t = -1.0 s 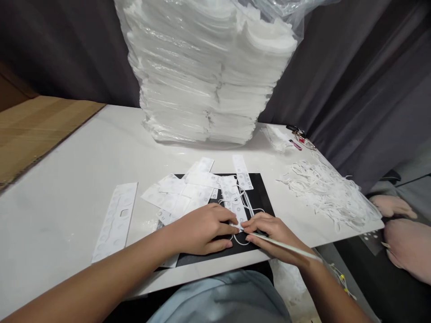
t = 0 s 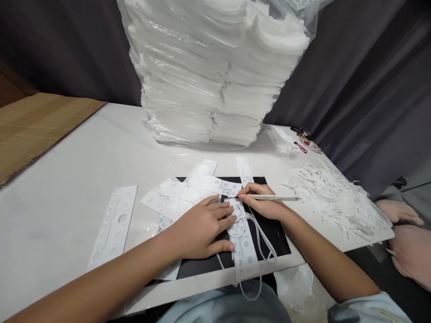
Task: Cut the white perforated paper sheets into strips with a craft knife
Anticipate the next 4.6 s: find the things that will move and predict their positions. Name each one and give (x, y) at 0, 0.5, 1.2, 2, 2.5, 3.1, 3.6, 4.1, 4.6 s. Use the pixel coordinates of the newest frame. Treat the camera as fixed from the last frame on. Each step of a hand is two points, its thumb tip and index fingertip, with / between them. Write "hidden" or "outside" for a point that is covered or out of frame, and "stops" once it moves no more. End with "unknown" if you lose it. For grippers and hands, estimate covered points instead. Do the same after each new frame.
white craft knife: (267, 197) (267, 202) (295, 218) (278, 240) (298, 233) (263, 187) (270, 186) stops
white patterned paper strip: (242, 238) (242, 239) (236, 230) (236, 229) (236, 228) (231, 230) (229, 229) (230, 237) (230, 236)
bunch of thin white paper trimmings: (259, 247) (259, 247) (255, 237) (253, 242) (253, 242) (253, 242) (258, 241) stops
left hand: (236, 246)/(239, 220) (235, 246)/(238, 226) (232, 227)/(231, 208) (222, 219)/(227, 221) (233, 231)/(234, 216) (225, 221)/(227, 220) (222, 207)/(225, 198) (222, 197)/(219, 189) (223, 197)/(218, 186)
right hand: (240, 195)/(239, 198) (240, 202)/(238, 205) (257, 202)/(256, 206) (245, 224)/(243, 228) (285, 208)/(282, 202) (240, 187)/(242, 193) (243, 183)/(246, 190) (243, 187)/(248, 194) (242, 190)/(247, 195)

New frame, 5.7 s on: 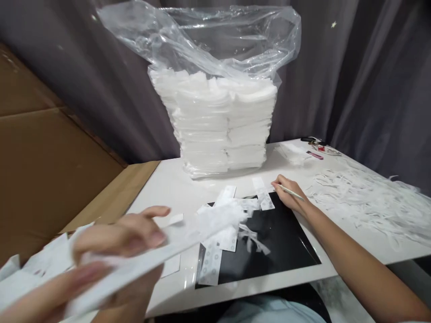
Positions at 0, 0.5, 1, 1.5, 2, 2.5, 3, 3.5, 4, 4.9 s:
white craft knife: (290, 191) (332, 177) (403, 153) (320, 249) (339, 235) (305, 207) (317, 195) (323, 188) (318, 217) (327, 226)
white patterned paper strip: hidden (168, 235) (165, 244) (175, 236) stops
white patterned paper strip: (263, 193) (263, 193) (263, 193) (263, 193) (263, 193) (262, 202) (269, 217) (261, 249) (258, 219) (255, 212)
bunch of thin white paper trimmings: (253, 235) (304, 208) (374, 171) hidden hidden hidden hidden hidden hidden hidden

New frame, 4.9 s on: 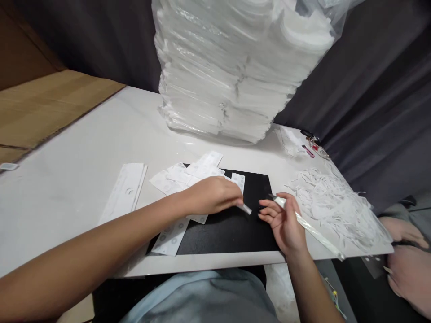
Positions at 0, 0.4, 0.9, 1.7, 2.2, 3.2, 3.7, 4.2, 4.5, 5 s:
white craft knife: (306, 225) (306, 233) (306, 220) (298, 220) (294, 227) (287, 224) (287, 225) (263, 258) (303, 258) (326, 255)
white patterned paper strip: (239, 193) (221, 159) (250, 169) (243, 198) (251, 191) (249, 197) (249, 197) (249, 197) (248, 198) (247, 207)
left hand: (241, 203)/(239, 207) (219, 159)/(215, 150) (241, 208)/(255, 171) (236, 228)/(257, 223) (236, 204)/(243, 191) (232, 226)/(244, 226) (232, 223)/(244, 227) (231, 229)/(243, 227) (231, 231)/(241, 230) (239, 227)/(252, 217)
right hand: (286, 197)/(276, 197) (302, 208)/(283, 197) (312, 199)/(283, 194) (263, 214)/(263, 212) (254, 228)/(257, 231) (254, 220)/(252, 225) (253, 221)/(251, 226) (249, 230)/(246, 236) (277, 221)/(274, 223) (296, 218)/(293, 224)

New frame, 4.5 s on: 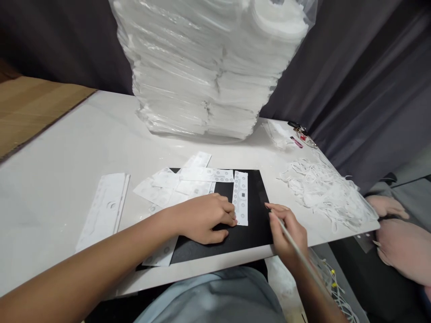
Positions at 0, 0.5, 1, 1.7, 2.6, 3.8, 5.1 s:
white craft knife: (298, 249) (320, 243) (274, 191) (270, 217) (282, 239) (307, 237) (309, 266)
white patterned paper strip: (240, 197) (240, 207) (239, 227) (239, 226) (241, 223) (246, 234) (270, 208)
left hand: (225, 233)/(236, 230) (233, 228)/(246, 216) (235, 257)/(247, 238) (234, 255)/(246, 238) (240, 237)/(243, 205) (236, 229)/(247, 196) (229, 205)/(251, 188)
right hand: (271, 217)/(268, 219) (288, 211)/(286, 218) (247, 189)/(246, 193) (243, 200)/(239, 202) (251, 222)/(249, 227) (278, 204)/(270, 209) (268, 225)/(263, 231)

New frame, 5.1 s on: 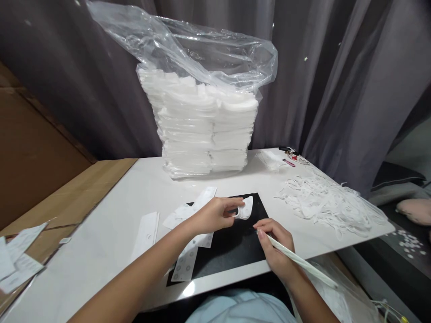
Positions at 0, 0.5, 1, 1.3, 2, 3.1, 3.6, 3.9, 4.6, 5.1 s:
white craft knife: (295, 257) (278, 236) (267, 250) (258, 241) (275, 229) (294, 232) (295, 237) (297, 238) (296, 237) (279, 236)
white patterned paper strip: (244, 208) (229, 207) (133, 241) (141, 243) (148, 237) stops
white patterned paper strip: (218, 205) (218, 205) (218, 205) (218, 205) (218, 205) (209, 210) (215, 211) (214, 211) (241, 220) (240, 220)
left hand: (232, 220)/(246, 205) (226, 219)/(237, 197) (129, 234)/(139, 213) (140, 228)/(144, 218) (168, 221)/(172, 207) (203, 197)/(209, 199) (217, 199)/(211, 196) (220, 200)/(213, 194) (244, 228)/(247, 219) (241, 234)/(246, 223)
right hand: (260, 230)/(258, 235) (255, 226)/(255, 237) (237, 237)/(238, 247) (240, 233)/(240, 243) (256, 221)/(259, 229) (267, 216)/(270, 226) (266, 220)/(267, 229) (266, 220)/(267, 229) (266, 220)/(265, 228) (251, 235)/(249, 241)

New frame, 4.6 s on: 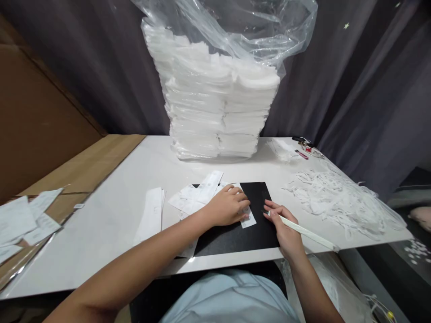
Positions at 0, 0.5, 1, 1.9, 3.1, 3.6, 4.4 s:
white craft knife: (302, 231) (284, 228) (281, 238) (283, 252) (271, 198) (271, 203) (287, 232)
white patterned paper strip: (244, 206) (241, 203) (242, 203) (243, 205) (245, 223) (246, 224) (247, 226)
left hand: (247, 215)/(251, 206) (243, 220)/(249, 210) (244, 224)/(249, 210) (245, 223)/(249, 218) (248, 239)/(248, 229) unknown
right hand: (271, 209)/(269, 217) (254, 223)/(251, 228) (252, 227)/(251, 231) (264, 219)/(259, 218) (248, 196)/(247, 200) (247, 198)/(245, 202) (258, 219)/(257, 224)

